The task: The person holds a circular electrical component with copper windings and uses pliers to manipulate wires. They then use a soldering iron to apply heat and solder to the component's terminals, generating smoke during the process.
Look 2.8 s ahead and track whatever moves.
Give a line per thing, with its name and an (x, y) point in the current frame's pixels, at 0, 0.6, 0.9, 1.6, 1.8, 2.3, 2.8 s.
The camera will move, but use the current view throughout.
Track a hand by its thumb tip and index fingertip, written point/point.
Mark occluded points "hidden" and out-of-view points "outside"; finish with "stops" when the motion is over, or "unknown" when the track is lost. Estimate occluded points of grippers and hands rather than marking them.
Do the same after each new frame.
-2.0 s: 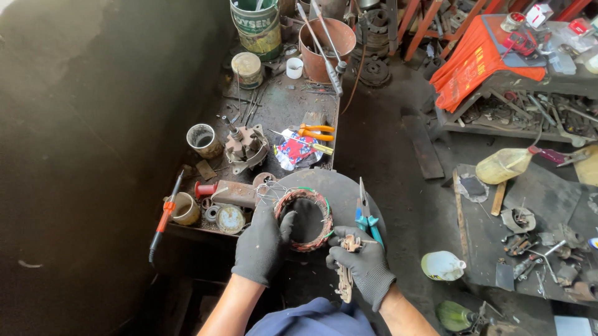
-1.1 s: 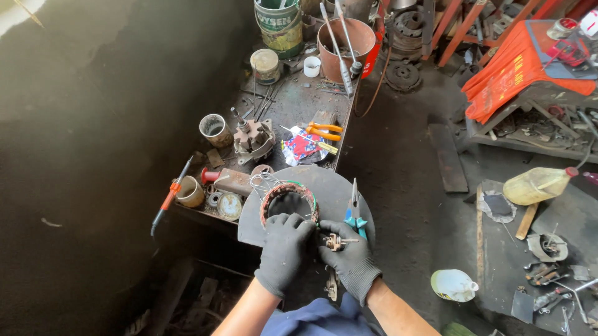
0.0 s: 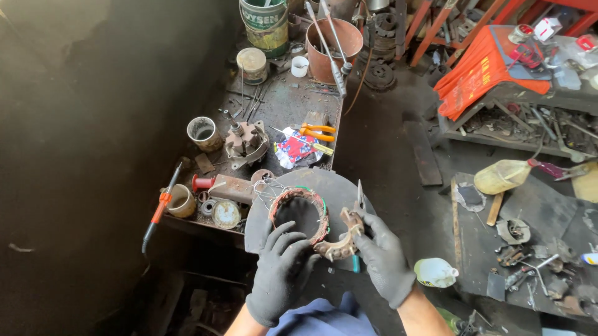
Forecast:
copper-wound stator ring: (299, 217) (287, 214) (287, 214) (290, 214) (295, 216) (307, 226) (322, 227)
curved metal rectifier plate: (344, 241) (332, 247) (335, 247) (341, 219) (368, 213) (380, 223) (378, 234)
left hand: (318, 255)/(310, 244) (297, 263)/(300, 262) (299, 277)/(298, 264) (294, 243)/(264, 204) (293, 222)/(266, 190) (284, 216)/(288, 196) (323, 197)/(328, 199)
right hand: (353, 231)/(350, 210) (336, 251)/(354, 220) (341, 246)/(351, 224) (346, 211)/(354, 197) (375, 202)/(378, 192) (385, 213)/(381, 206) (383, 219)/(381, 222)

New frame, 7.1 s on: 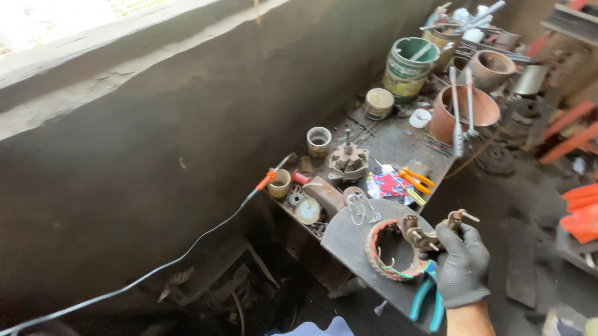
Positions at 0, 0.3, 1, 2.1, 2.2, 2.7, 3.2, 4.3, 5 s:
curved metal rectifier plate: (432, 234) (418, 243) (410, 240) (398, 258) (396, 258) (395, 256) (392, 258) (395, 261) (394, 264)
right hand: (440, 225)/(444, 223) (433, 237)/(439, 226) (415, 259)/(430, 238) (394, 278)/(397, 255) (393, 278)/(396, 255) (398, 282)/(397, 256) (400, 282)/(398, 263) (395, 285)/(394, 251) (399, 288)/(392, 252)

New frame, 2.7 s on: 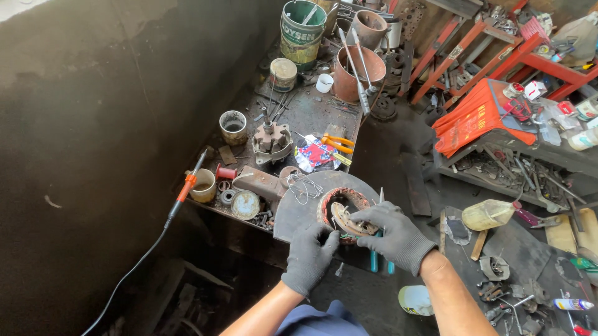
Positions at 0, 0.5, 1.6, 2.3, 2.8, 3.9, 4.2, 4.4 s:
right hand: (359, 243)/(352, 221) (359, 243)/(354, 227) (358, 247)/(347, 217) (360, 249)/(346, 218) (357, 251)/(347, 218) (358, 243)/(349, 207) (358, 248)/(346, 212) (358, 248)/(346, 214)

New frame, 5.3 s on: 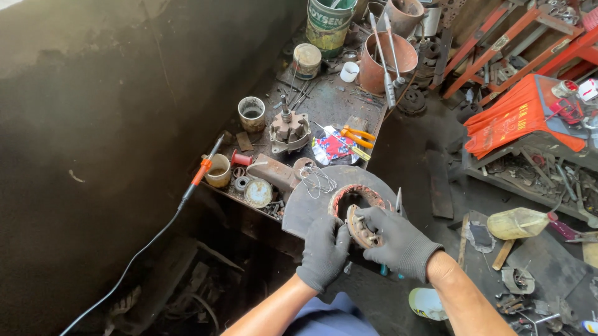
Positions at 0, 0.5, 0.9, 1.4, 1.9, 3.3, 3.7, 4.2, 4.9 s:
curved metal rectifier plate: (362, 227) (361, 228) (360, 229) (359, 228) (360, 229) (356, 217) (359, 216) (370, 211) (370, 211)
teal long-nose pliers: (398, 205) (398, 205) (398, 205) (398, 205) (398, 205) (398, 205) (398, 205) (392, 226) (394, 217)
left hand: (343, 229)/(341, 234) (344, 228)/(342, 234) (343, 228)/(341, 234) (343, 230)/(341, 235) (324, 211)/(341, 195) (346, 228)/(339, 221) (348, 228)/(342, 217) (331, 239)/(348, 201) (334, 230)/(342, 208)
right hand: (367, 255)/(355, 217) (370, 253)/(355, 218) (367, 254)/(355, 216) (367, 252)/(358, 216) (366, 252)/(363, 215) (376, 234)/(361, 217) (370, 233)/(363, 212) (372, 248)/(407, 223) (385, 230)/(398, 201)

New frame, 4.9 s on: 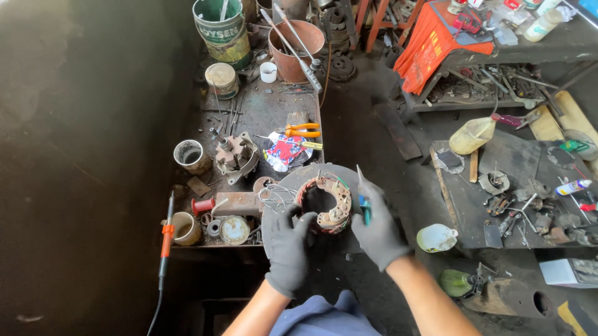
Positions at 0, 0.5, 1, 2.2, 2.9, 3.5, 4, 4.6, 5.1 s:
tangled solder wire: (277, 196) (277, 196) (277, 196) (277, 196) (277, 196) (277, 196) (279, 197) (308, 285) (321, 273)
left hand: (317, 237)/(314, 214) (327, 226)/(329, 210) (344, 214)/(323, 220) (343, 216)/(323, 222) (344, 220)/(323, 222) (277, 235)/(269, 226) (277, 213)/(279, 202) (291, 316)/(300, 309) (325, 272)/(327, 258)
right hand: (361, 215)/(360, 184) (339, 233)/(336, 231) (336, 229)/(337, 236) (334, 228)/(339, 239) (341, 232)/(338, 231) (381, 251)/(376, 256) (348, 260)/(345, 267) (300, 248)/(291, 245) (340, 242)/(332, 238)

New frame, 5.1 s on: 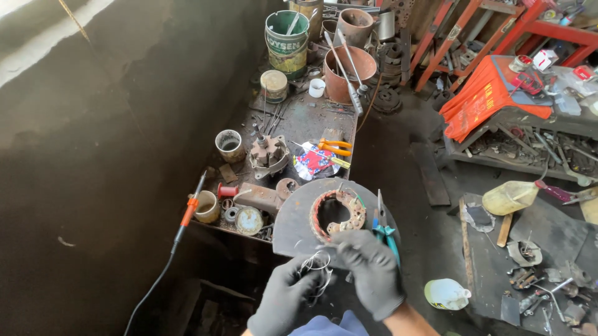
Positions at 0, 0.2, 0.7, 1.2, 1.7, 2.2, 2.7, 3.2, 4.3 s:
tangled solder wire: (318, 271) (320, 273) (356, 310) (323, 317) (321, 299) hidden hidden hidden (171, 207)
left hand: (322, 272)/(327, 261) (316, 293)/(322, 272) (357, 323)/(360, 307) (306, 298)/(313, 277) (317, 315)/(297, 321) (261, 213)/(271, 195) (275, 177)/(278, 178) (235, 189)/(236, 178) (190, 225)/(168, 229)
right hand: (343, 246)/(336, 241) (377, 235)/(365, 242) (391, 274)/(376, 270) (366, 315)/(368, 324) (335, 286)/(325, 285) (370, 281)/(359, 281) (379, 299)/(370, 297) (359, 292)/(351, 290) (281, 297)/(279, 299)

